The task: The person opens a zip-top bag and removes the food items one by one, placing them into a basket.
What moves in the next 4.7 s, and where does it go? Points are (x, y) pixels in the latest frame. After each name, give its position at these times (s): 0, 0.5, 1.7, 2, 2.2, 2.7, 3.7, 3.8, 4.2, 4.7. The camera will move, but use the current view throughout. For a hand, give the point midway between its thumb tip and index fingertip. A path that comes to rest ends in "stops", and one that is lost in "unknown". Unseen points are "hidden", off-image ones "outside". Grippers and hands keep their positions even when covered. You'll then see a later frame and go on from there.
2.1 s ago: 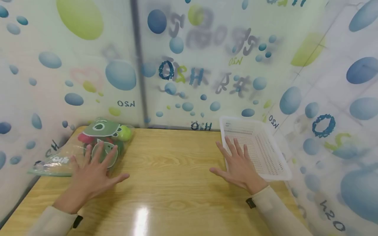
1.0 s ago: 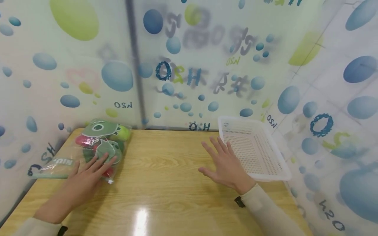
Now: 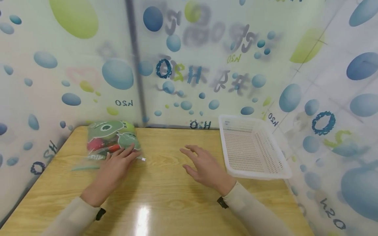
clear zip-top bag with green print: (111, 143) (129, 142) (156, 142) (154, 142) (154, 142) (156, 141) (161, 142) stops
left hand: (135, 158) (154, 157) (181, 158) (177, 157) (176, 157) (168, 156) (137, 154) (132, 155) (138, 160) (161, 149)
right hand: (178, 158) (167, 162) (181, 159) (179, 158) (178, 157) (181, 154) (197, 145) (199, 144) (199, 143) (195, 146)

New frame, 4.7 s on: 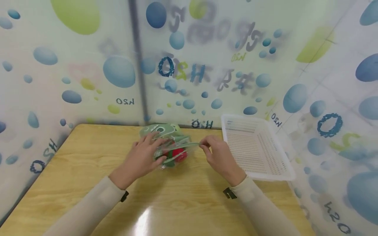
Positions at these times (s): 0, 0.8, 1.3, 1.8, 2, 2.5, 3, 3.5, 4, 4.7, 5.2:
clear zip-top bag with green print: (165, 144) (162, 149) (163, 150) (164, 151) (163, 152) (154, 156) stops
small red fruit: (180, 155) (176, 162) (176, 160) (179, 157) (179, 154) (170, 160) (168, 163) (172, 162) (200, 142) (235, 130) (237, 131)
dark green lime: hidden (178, 143) (177, 144) (177, 144) (174, 152) (167, 153) (167, 152) (167, 153) stops
left hand: (163, 149) (148, 160) (155, 155) (158, 148) (154, 150) (145, 159) (150, 155) (151, 154) (148, 154) (145, 154) (145, 154)
right hand: (197, 146) (190, 149) (190, 146) (186, 147) (184, 148) (172, 159) (163, 163) (166, 162) (193, 143) (229, 130) (232, 133)

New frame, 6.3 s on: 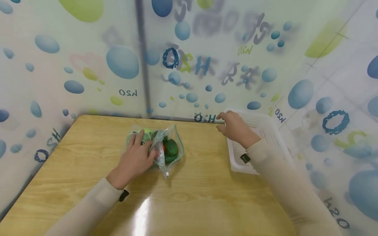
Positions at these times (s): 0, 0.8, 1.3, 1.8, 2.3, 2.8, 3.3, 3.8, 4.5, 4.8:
dark green lime: (171, 147) (170, 148) (168, 148) (168, 148) (169, 147) (174, 145) (192, 140) (215, 130) (244, 124) (249, 126)
right hand: (214, 123) (167, 148) (165, 148) (164, 149) (163, 147) (167, 145) (183, 140) (206, 129) (238, 125) (244, 128)

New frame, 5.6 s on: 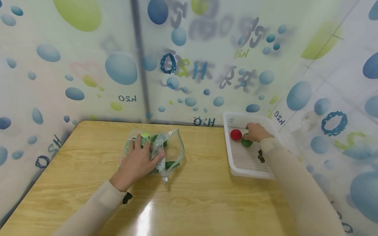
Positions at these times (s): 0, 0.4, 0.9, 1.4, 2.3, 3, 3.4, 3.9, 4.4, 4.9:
orange persimmon: hidden (162, 154) (162, 155) (161, 155) (162, 154) (162, 155) (162, 154) (164, 153) (167, 153) (174, 151)
left hand: (154, 153) (152, 155) (152, 156) (149, 154) (148, 152) stops
right hand: (243, 134) (237, 129) (220, 128) (189, 143) (160, 153) (156, 151) (157, 151) (157, 150) (161, 153) (167, 151)

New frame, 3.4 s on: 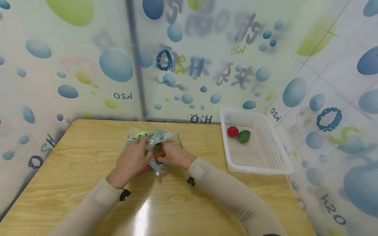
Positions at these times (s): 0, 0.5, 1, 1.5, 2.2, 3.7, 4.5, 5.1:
orange persimmon: (159, 152) (161, 151) (164, 151) (172, 148) (203, 132) (255, 138) stops
right hand: (154, 149) (154, 148) (158, 151) (165, 148) (196, 132) (250, 137) (237, 130) (216, 131)

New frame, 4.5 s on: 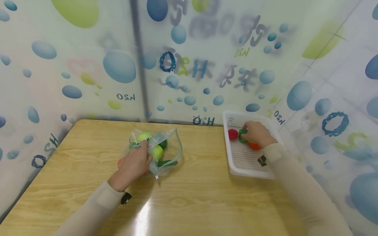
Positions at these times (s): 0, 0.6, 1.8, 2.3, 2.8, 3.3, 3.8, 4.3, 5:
yellow-green pear: (157, 152) (157, 152) (157, 153) (157, 153) (155, 152) (156, 153) (160, 153) (163, 154) (173, 149)
right hand: (240, 133) (219, 133) (159, 155) (155, 153) (153, 151) (153, 153) (154, 151) (160, 153) (170, 151)

